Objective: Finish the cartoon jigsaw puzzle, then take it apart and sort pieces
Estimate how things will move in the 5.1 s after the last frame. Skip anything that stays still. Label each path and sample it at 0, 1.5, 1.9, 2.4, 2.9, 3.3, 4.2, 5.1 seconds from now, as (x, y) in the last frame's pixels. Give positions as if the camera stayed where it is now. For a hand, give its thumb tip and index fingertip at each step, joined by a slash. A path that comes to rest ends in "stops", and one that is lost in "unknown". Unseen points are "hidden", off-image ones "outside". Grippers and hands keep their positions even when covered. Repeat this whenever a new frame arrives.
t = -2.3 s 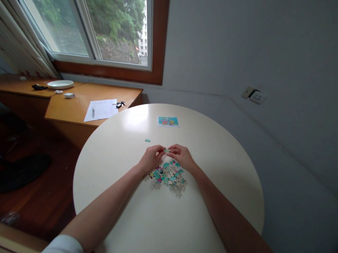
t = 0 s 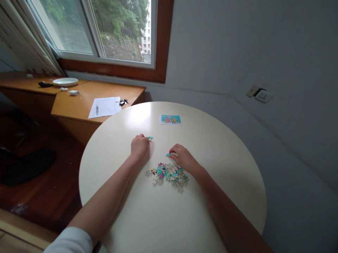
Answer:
left hand: (147, 141)/(149, 144) (164, 150)/(166, 151) (166, 148)/(165, 147) (167, 150)/(167, 150) (167, 149)/(168, 151) (167, 151)/(168, 154) stops

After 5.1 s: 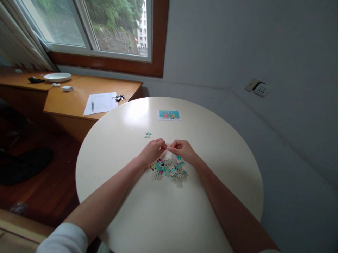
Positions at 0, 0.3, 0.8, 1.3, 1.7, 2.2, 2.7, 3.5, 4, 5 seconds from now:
turquoise puzzle piece: (167, 147) (165, 144) (164, 141) (164, 139) (167, 144) (167, 142) (167, 142) (143, 134) stops
left hand: (164, 147)/(164, 150) (164, 144)/(162, 147) (163, 142)/(166, 141) (164, 139)/(165, 138) (166, 144)/(170, 142) (167, 142)/(165, 142) (167, 141)/(164, 143) (141, 133)/(141, 136) stops
right hand: (167, 149)/(173, 151) (173, 145)/(177, 147) (178, 141)/(183, 144) (170, 146)/(173, 145) (168, 144)/(168, 143) stops

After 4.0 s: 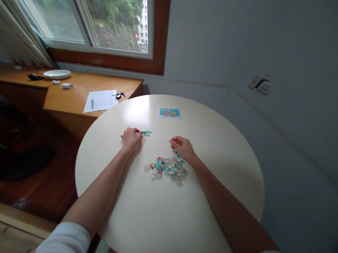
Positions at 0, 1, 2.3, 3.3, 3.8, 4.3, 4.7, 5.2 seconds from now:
teal patterned puzzle piece: (174, 151) (174, 151) (173, 148) (192, 131) (192, 138) stops
left hand: (140, 131)/(141, 133) (141, 132)/(140, 134) (141, 131)/(141, 134) (147, 132)/(146, 135) stops
right hand: (169, 141)/(170, 143) (169, 142)/(170, 144) (174, 150)/(175, 149) (192, 132)/(191, 132) (192, 137)/(191, 135) (191, 138)/(190, 137) (190, 138)/(190, 137) (180, 158)/(180, 153)

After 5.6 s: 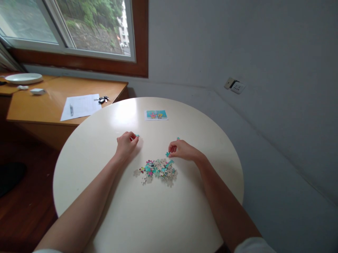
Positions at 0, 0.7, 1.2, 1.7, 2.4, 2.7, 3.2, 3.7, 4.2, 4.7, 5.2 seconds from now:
turquoise puzzle piece: (167, 154) (161, 150) (159, 149) (142, 135) (127, 134) stops
dark patterned puzzle piece: hidden hidden hidden hidden hidden hidden hidden (152, 164) (154, 163) (156, 153) (179, 132)
left hand: (137, 136)/(136, 140) (153, 146)/(152, 144) (159, 151)/(159, 148) (142, 138)/(142, 136) (127, 135)/(126, 135) (126, 136)/(126, 136) (126, 137)/(125, 136) (126, 136)/(125, 136) (126, 136)/(125, 135) (125, 136)/(124, 134) (123, 135)/(124, 134)
right hand: (169, 157)/(170, 154) (162, 151)/(163, 150) (159, 149)/(162, 146) (160, 148)/(162, 145) (159, 150)/(161, 148) (159, 153)/(160, 151) (157, 163)/(155, 160) (153, 167)/(150, 163) (154, 166)/(154, 163) (155, 154)/(160, 153) (179, 131)/(179, 131)

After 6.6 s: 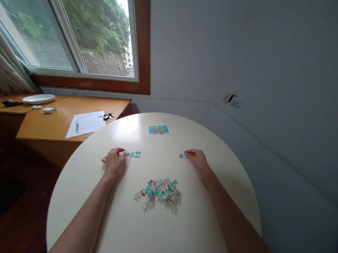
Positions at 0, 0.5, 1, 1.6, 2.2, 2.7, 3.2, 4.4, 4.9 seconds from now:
teal and green puzzle piece: hidden hidden hidden hidden hidden hidden (157, 183) (159, 164) (157, 165)
left hand: (124, 152)/(125, 151) (124, 152)/(125, 151) (124, 151)/(125, 152) (123, 151)/(125, 151) (121, 150)/(125, 148) (124, 150)/(128, 148) (135, 152)/(139, 151) (158, 167)/(159, 163) (158, 166)/(158, 165)
right hand: (185, 153)/(184, 153) (184, 154)/(183, 154) (184, 154)/(183, 154) (186, 152)/(185, 152) (179, 153)/(177, 153) (160, 193)/(154, 177) (158, 188)/(155, 183) (158, 168)/(158, 163) (159, 168)/(159, 166)

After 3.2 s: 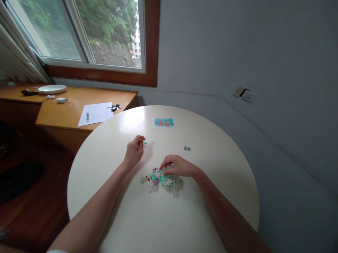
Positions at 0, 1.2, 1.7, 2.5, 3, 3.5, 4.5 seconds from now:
teal and green puzzle piece: (161, 171) (163, 154) (162, 155) (163, 154) (162, 155) (176, 147) (189, 152)
left hand: (142, 141)/(146, 141) (162, 157)/(164, 153) (163, 156)/(163, 155) (162, 157)/(161, 156) (162, 156)/(161, 156) (159, 152)/(159, 153) (159, 152)/(158, 155)
right hand: (162, 175)/(159, 171) (163, 157)/(163, 153) (163, 157)/(164, 156) (166, 154)/(164, 152) (161, 154)/(163, 153) (175, 146)/(178, 147) (189, 153)/(190, 153)

